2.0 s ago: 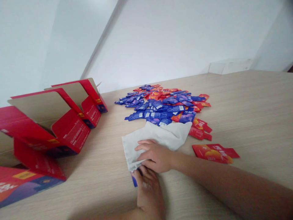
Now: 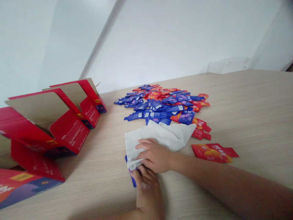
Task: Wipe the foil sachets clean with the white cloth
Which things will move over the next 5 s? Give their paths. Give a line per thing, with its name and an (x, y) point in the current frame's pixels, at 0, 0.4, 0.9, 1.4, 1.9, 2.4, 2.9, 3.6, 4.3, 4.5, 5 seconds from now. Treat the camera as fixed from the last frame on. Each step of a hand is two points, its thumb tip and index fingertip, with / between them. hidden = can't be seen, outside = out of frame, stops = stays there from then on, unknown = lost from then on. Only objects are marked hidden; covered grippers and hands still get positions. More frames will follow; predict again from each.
right hand: (142, 162)/(138, 162) (143, 157)/(140, 157) (143, 160)/(139, 161) (142, 165)/(138, 165) (143, 157)/(139, 156) (142, 159)/(138, 159) (143, 164)/(137, 165) (143, 163)/(138, 163) (143, 162)/(139, 164) (143, 158)/(140, 158) (142, 161)/(139, 162)

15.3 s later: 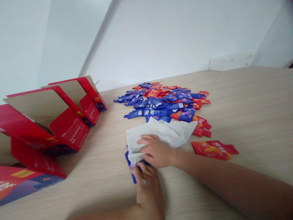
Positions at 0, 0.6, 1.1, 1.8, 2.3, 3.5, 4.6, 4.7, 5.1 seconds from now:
right hand: (143, 156)/(141, 157) (143, 157)/(140, 156) (142, 155)/(141, 154) (141, 153)/(142, 154) (139, 156)/(138, 153) (139, 159)/(136, 154) (138, 162)/(136, 159) (138, 159)/(136, 156) (139, 165)/(137, 161)

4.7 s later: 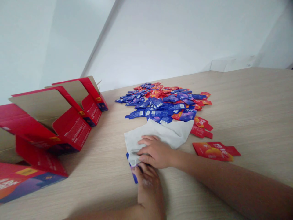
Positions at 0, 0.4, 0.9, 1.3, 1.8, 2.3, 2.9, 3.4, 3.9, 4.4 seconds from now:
right hand: (139, 159)/(138, 156) (140, 165)/(138, 161) (140, 162)/(138, 157) (140, 158)/(139, 154) (140, 162)/(138, 158) (140, 167)/(137, 162) (141, 166)/(138, 162) (141, 164)/(139, 159) (140, 162)/(138, 156) (141, 158)/(139, 153)

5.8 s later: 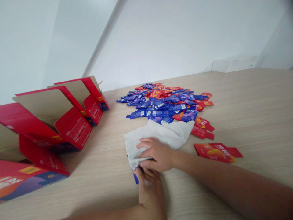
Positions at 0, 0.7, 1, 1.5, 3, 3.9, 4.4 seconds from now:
white cloth: (158, 136) (158, 135) (163, 133) (161, 133) (164, 132) (157, 136) (161, 134)
right hand: (142, 168)/(139, 162) (141, 165)/(138, 160) (141, 159)/(139, 154) (141, 159)/(139, 154) (141, 159)/(140, 152) (141, 167)/(138, 162) (141, 164)/(138, 157)

